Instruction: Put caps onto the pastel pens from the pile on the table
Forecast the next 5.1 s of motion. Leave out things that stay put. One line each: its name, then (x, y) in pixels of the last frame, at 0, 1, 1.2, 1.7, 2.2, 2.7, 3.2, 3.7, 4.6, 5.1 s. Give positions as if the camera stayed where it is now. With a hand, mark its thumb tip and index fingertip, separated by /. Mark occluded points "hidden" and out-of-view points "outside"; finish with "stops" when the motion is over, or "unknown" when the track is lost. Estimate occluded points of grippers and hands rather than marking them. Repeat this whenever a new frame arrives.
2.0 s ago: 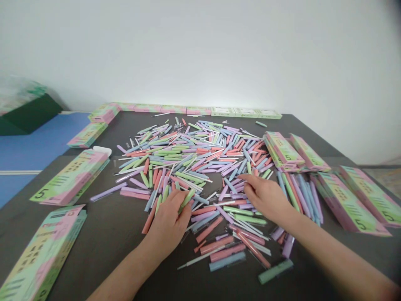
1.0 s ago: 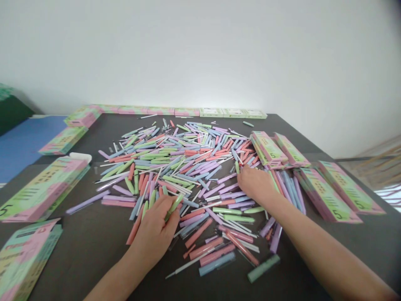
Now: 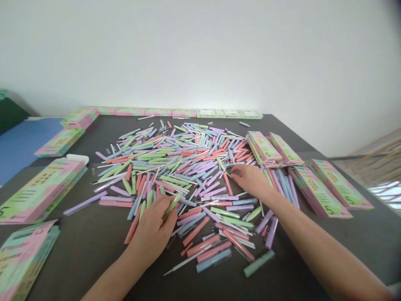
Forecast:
green pen upper barrel: (172, 206) (178, 221) (175, 224) (165, 218) (164, 219) (165, 219) (166, 221) (163, 222) (173, 230) (183, 226)
small green pen plunger: (228, 168) (196, 220) (196, 222) (189, 220) (189, 219) (189, 219) (191, 222) (190, 221) (198, 224) (210, 217)
left hand: (177, 205)/(178, 211) (195, 224)/(199, 220) (195, 225)/(197, 225) (186, 219)/(188, 217) (186, 220)/(187, 217) (187, 220)/(187, 218) (188, 222)/(189, 221) (189, 223)/(189, 218) (198, 226)/(202, 222) (197, 227)/(197, 230)
right hand: (235, 173)/(234, 173) (195, 225)/(197, 227) (205, 225)/(199, 222) (205, 221)/(202, 210) (209, 211)/(206, 209) (207, 218)/(203, 214) (205, 226)/(203, 222) (206, 224)/(207, 222) (203, 231)/(203, 224) (205, 221)/(203, 224)

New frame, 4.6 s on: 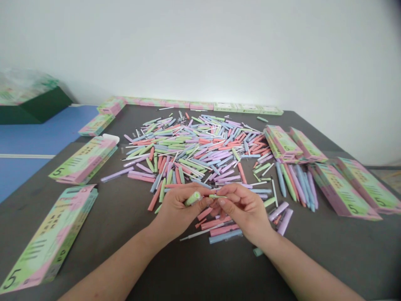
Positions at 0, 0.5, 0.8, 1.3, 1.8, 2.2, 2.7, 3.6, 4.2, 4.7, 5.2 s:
green pen upper barrel: (192, 199) (200, 198) (193, 191) (195, 184) (204, 191) (207, 191) (208, 192) (208, 187) (204, 184) (204, 183) (198, 193)
small green pen plunger: (214, 196) (226, 192) (226, 188) (221, 195) hidden hidden hidden hidden hidden hidden hidden
left hand: (214, 199)/(218, 196) (213, 200)/(213, 204) (197, 179)/(204, 188) (199, 182)/(195, 185) (206, 192)/(203, 190) (210, 195)/(207, 192) (210, 197)/(211, 192) (210, 193)/(211, 194) (205, 189)/(207, 194) (204, 190)/(206, 194) (212, 196)/(212, 193)
right hand: (220, 201)/(220, 197) (221, 194)/(219, 199) (224, 192)/(215, 196) (224, 203)/(218, 195) (226, 196)/(226, 193) (229, 191)/(221, 186) (230, 192)/(218, 184) (260, 178)/(253, 178) (258, 184)/(253, 187) (255, 184)/(252, 187) (225, 196)/(218, 196)

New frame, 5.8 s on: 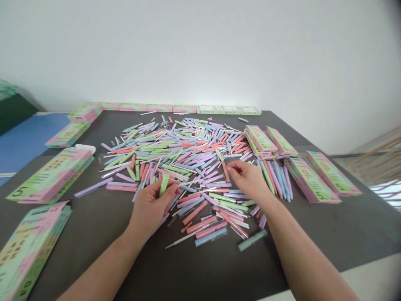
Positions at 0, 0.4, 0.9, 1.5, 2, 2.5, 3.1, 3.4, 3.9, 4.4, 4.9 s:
green pen upper barrel: (164, 185) (162, 185) (160, 187) (156, 189) (155, 189) (155, 189) (157, 191) (161, 195) (165, 195) (171, 195) (185, 194)
white pen refill: hidden (229, 156) (227, 157) (200, 186) (201, 189) (201, 189) (200, 190) (201, 191) (201, 192) (203, 192) (216, 184)
left hand: (178, 186)/(177, 189) (178, 186)/(178, 187) (175, 189)/(178, 186) (175, 191)/(176, 187) (176, 193)/(177, 188) (176, 193)/(177, 188) (176, 194)/(178, 189) (178, 195)/(180, 190) (182, 195)/(184, 192) (187, 196)/(190, 194) (186, 195)/(195, 201)
right hand: (229, 170)/(225, 171) (231, 159)/(232, 160) (231, 163)/(231, 166) (227, 184)/(223, 178) (226, 191)/(224, 184) (227, 190)/(224, 185) (225, 193)/(222, 187) (223, 194)/(218, 189) (215, 197)/(214, 189) (216, 190)/(210, 187) (237, 177)/(233, 176)

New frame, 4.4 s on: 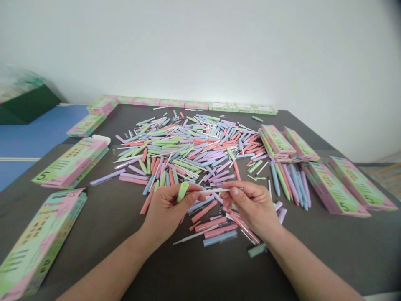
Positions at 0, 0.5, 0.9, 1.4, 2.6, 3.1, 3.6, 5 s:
green pen upper barrel: (182, 191) (198, 191) (200, 197) (201, 200) (202, 201) (199, 194) (194, 189) (199, 199)
white pen refill: (216, 191) (232, 183) (222, 191) (216, 195) (218, 193) (215, 188) (206, 179) (213, 192)
green tapered pen front barrel: (263, 207) (263, 207) (263, 207) (263, 207) (263, 207) (263, 207) (263, 207) (257, 185)
left hand: (199, 194)/(202, 192) (198, 192)/(206, 199) (203, 199)/(209, 197) (207, 203)/(211, 198) (208, 204)/(212, 201) (202, 197)/(205, 199) (198, 192)/(198, 194) (204, 202)/(208, 203)
right hand: (231, 191)/(225, 187) (256, 178)/(251, 177) (239, 187)/(234, 184) (227, 190)/(222, 191) (230, 187)/(227, 188) (252, 172)/(242, 172) (248, 192)/(247, 196) (254, 189)/(255, 184)

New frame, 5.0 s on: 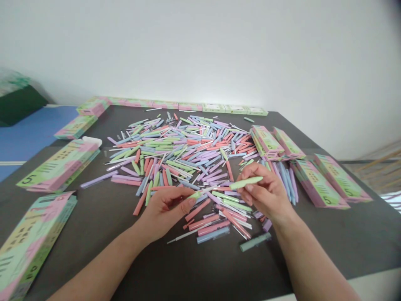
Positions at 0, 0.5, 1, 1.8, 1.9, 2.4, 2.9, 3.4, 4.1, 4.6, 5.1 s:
green pen upper barrel: (191, 197) (192, 200) (192, 204) stops
white pen refill: (206, 191) (207, 195) (210, 198) hidden hidden hidden hidden hidden hidden hidden hidden
green tapered pen front barrel: (246, 182) (250, 181) (240, 188) (230, 197) (227, 199) (224, 197) (223, 198) (222, 200) stops
left hand: (196, 200)/(201, 201) (198, 203)/(201, 205) (199, 207)/(203, 201) (200, 210)/(204, 205) (201, 211)/(204, 207) (201, 211)/(203, 207) (200, 211)/(203, 207) (200, 209)/(205, 201) stops
right hand: (243, 186)/(244, 181) (246, 185)/(245, 180) (236, 193)/(235, 189) (228, 204)/(224, 197) (225, 205)/(221, 198) (223, 204)/(219, 197) (220, 204)/(217, 199) (218, 200)/(221, 211) (221, 198)/(225, 208) (223, 200)/(225, 205) (222, 203)/(220, 200)

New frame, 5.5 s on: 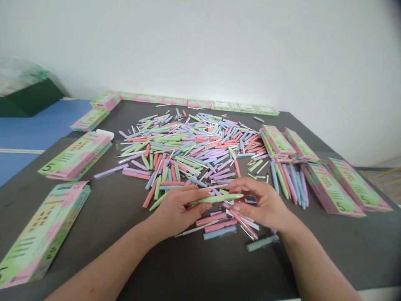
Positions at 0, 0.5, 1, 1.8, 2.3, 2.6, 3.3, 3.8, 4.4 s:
green pen upper barrel: (203, 201) (206, 197) (207, 192) (204, 189) (204, 188) (204, 187) (208, 189) (215, 185) (209, 181)
green tapered pen front barrel: (229, 196) (227, 194) (231, 190) (229, 186) (229, 186) (229, 186) (235, 179) (241, 175) (237, 181)
left hand: (208, 204)/(212, 198) (207, 202)/(212, 194) (203, 191)/(205, 197) (202, 190)/(205, 189) (202, 190)/(204, 188) (201, 190)/(204, 187) (202, 196)/(210, 184) (204, 191)/(211, 184) (199, 182)/(204, 176)
right hand: (231, 203)/(228, 196) (228, 199)/(224, 197) (232, 193)/(228, 189) (235, 189)/(233, 185) (234, 190)/(231, 185) (231, 189)/(230, 186) (243, 179)/(242, 176) (250, 173)/(248, 172) (242, 185)/(238, 180)

